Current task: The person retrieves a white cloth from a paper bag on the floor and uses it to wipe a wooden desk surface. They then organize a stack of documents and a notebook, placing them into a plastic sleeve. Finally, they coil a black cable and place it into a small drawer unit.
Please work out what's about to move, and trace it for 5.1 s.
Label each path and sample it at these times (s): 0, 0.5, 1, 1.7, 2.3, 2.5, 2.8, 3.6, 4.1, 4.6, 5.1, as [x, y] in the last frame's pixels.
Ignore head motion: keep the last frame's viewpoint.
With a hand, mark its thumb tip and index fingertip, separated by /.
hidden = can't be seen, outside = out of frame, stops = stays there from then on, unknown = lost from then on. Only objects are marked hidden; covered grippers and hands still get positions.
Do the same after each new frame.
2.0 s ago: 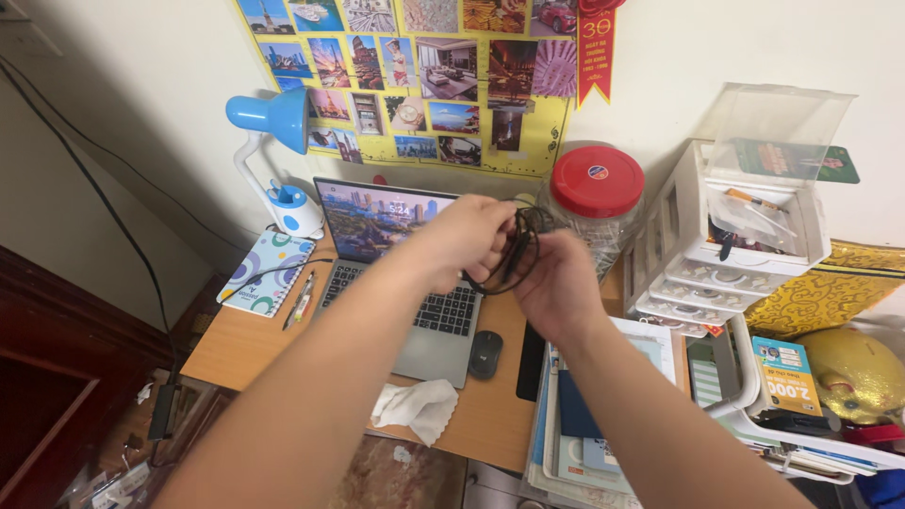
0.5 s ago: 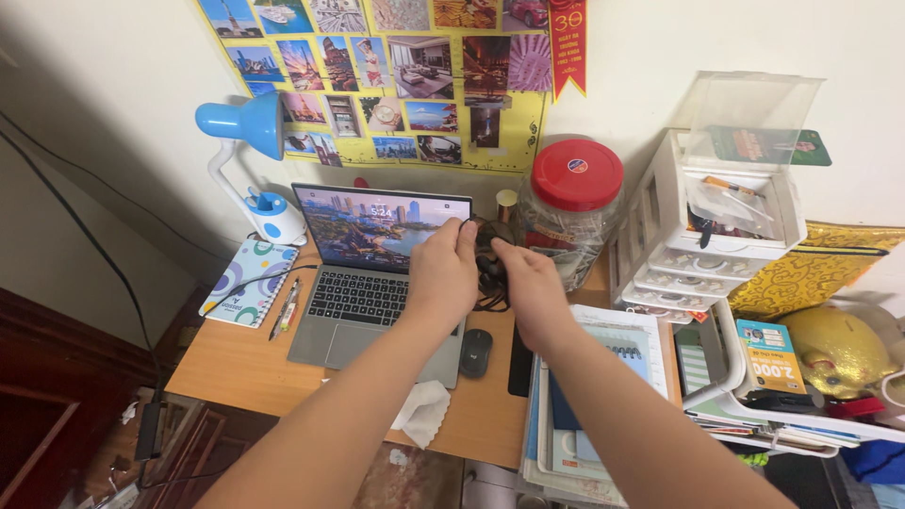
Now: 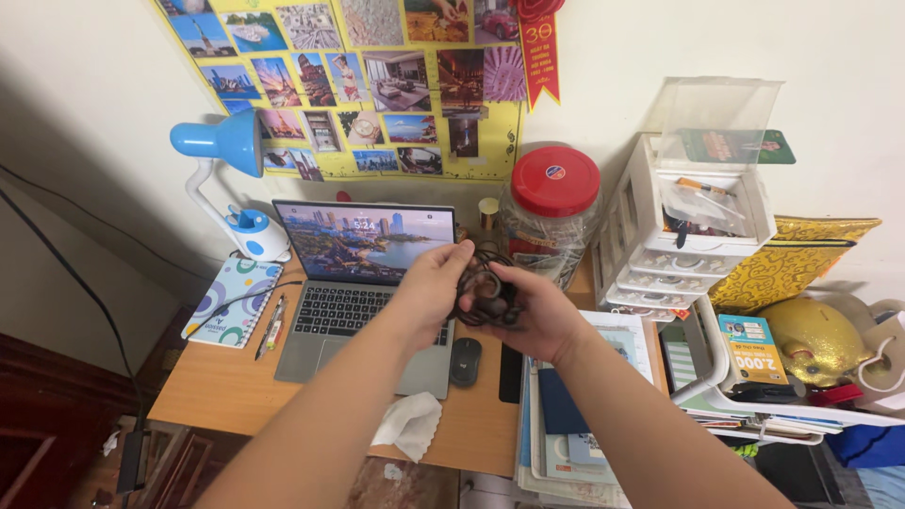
coiled black cable: [485, 290] [525, 309] [571, 360] [546, 351] [541, 352] [539, 353] [538, 359] [515, 318] stops
light blue spiral notebook: [591, 410] [591, 410] [591, 410] [608, 353] [588, 389] [587, 398] [581, 414] [542, 371] stops
dark blue booklet: [561, 403] [561, 403] [561, 403] [556, 381] [584, 405] [584, 409] [578, 421] [527, 405] stops
clear jar with red lid: [550, 216] [550, 216] [550, 216] [550, 216] [550, 216] [550, 216] [550, 216] [482, 180] [516, 223] [552, 206] [515, 220]
left hand: [467, 243]/[476, 269] [510, 294]/[511, 296] [560, 370]/[555, 364] [536, 370]/[519, 362] [534, 373]/[513, 350] [524, 373]/[516, 355] [522, 374]/[513, 350] [527, 291]/[477, 265] [523, 305]/[475, 263] [546, 303]/[540, 286] [560, 266]/[555, 260]
right hand: [499, 265]/[476, 281] [539, 306]/[527, 295] [585, 362]/[585, 346] [525, 449]/[561, 389] [536, 448]/[604, 401] [543, 446]/[609, 402] [530, 456]/[605, 412] [494, 262]/[508, 201] [510, 279]/[523, 220] [561, 256]/[581, 200] [587, 260]/[611, 209]

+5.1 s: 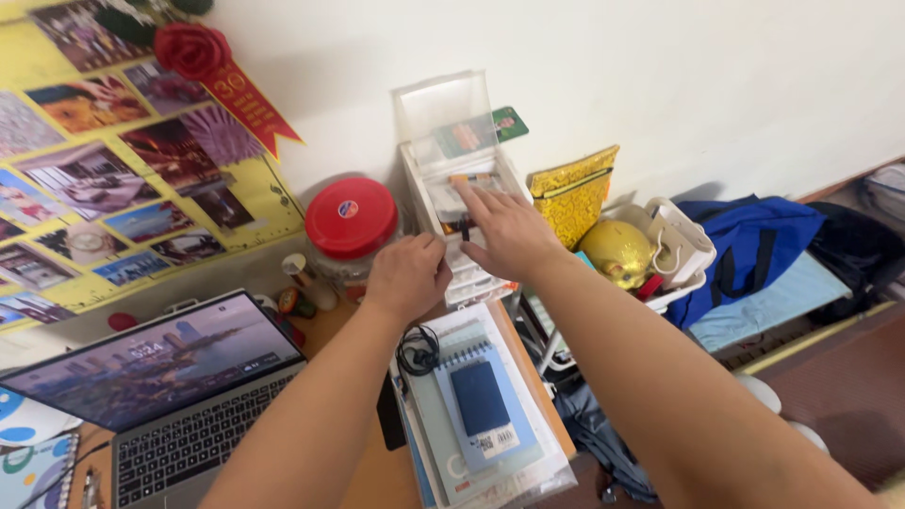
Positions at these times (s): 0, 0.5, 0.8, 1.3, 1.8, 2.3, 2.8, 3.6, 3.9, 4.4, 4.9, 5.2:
translucent drawer unit lid: [445, 123] [445, 123] [456, 153] [464, 126] [467, 132] [472, 186] [469, 229] [418, 137] [416, 139] [444, 160] [487, 164] [468, 194]
small clear plastic bag: [460, 195] [465, 235] [482, 202] [498, 186] [530, 189] [607, 160] [515, 173] [482, 199] [461, 203] hidden hidden hidden
left hand: [443, 266]/[435, 262] [441, 247]/[422, 234] [442, 197]/[428, 208] [461, 150]/[436, 142] [462, 133]/[421, 104] [466, 209]/[470, 192] [500, 262]/[473, 226] [438, 142]/[429, 138] [443, 150]/[433, 144] [464, 206]/[455, 181] [483, 220]/[472, 183] [476, 222]/[463, 185]
right hand: [466, 247]/[464, 183] [479, 254]/[482, 219] [504, 228]/[505, 228] [516, 204]/[515, 197] [548, 187]/[546, 189] [634, 158]/[631, 160] [537, 177]/[530, 180] [514, 187]/[512, 178] [495, 218]/[489, 209] [472, 255]/[482, 229] [501, 215]/[503, 217] [504, 213]/[513, 214]

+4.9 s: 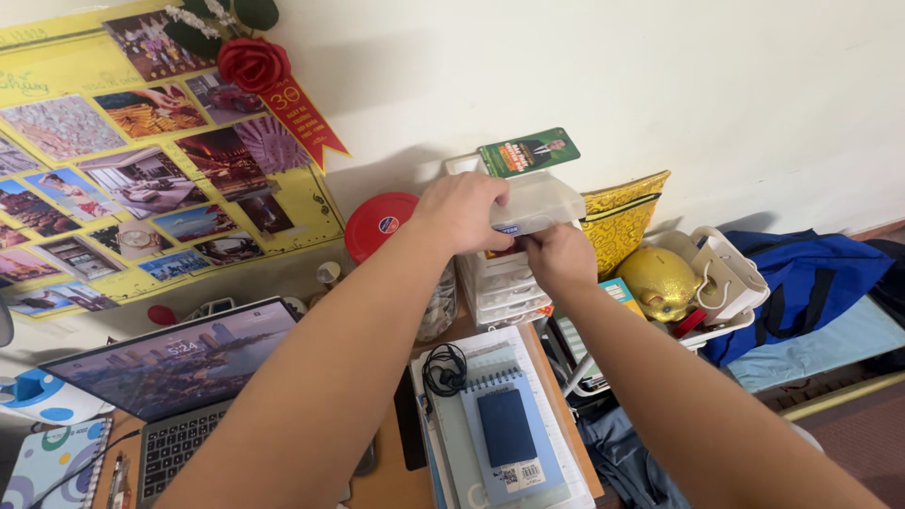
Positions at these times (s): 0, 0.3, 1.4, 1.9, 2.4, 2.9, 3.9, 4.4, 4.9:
translucent drawer unit lid: [532, 204] [508, 226] [501, 199] [509, 188] [515, 196] [515, 196] hidden hidden hidden
green printed card: [527, 153] [527, 153] [527, 153] [527, 153] [526, 133] [537, 105] hidden hidden hidden
left hand: [506, 248]/[498, 208] [498, 249]/[488, 208] [490, 257]/[492, 214] [502, 271]/[497, 208] [506, 272]/[496, 206] [513, 278]/[504, 214] [608, 276]/[602, 224] [291, 448]/[263, 430] outside
right hand: [524, 242]/[526, 243] [526, 238]/[535, 240] [509, 235]/[529, 202] [517, 230]/[533, 205] [561, 141]/[576, 162] [494, 169]/[489, 162] [524, 148]/[528, 120] [147, 367]/[117, 349] outside

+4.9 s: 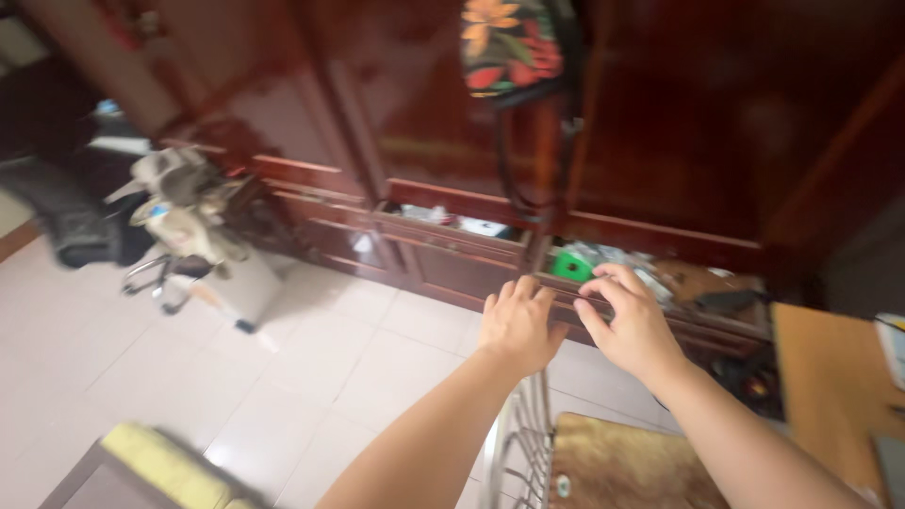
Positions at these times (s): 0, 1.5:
left hand: [562, 333]/[548, 305] [415, 204]/[426, 187]
right hand: [581, 307]/[589, 296] [447, 244]/[470, 227]

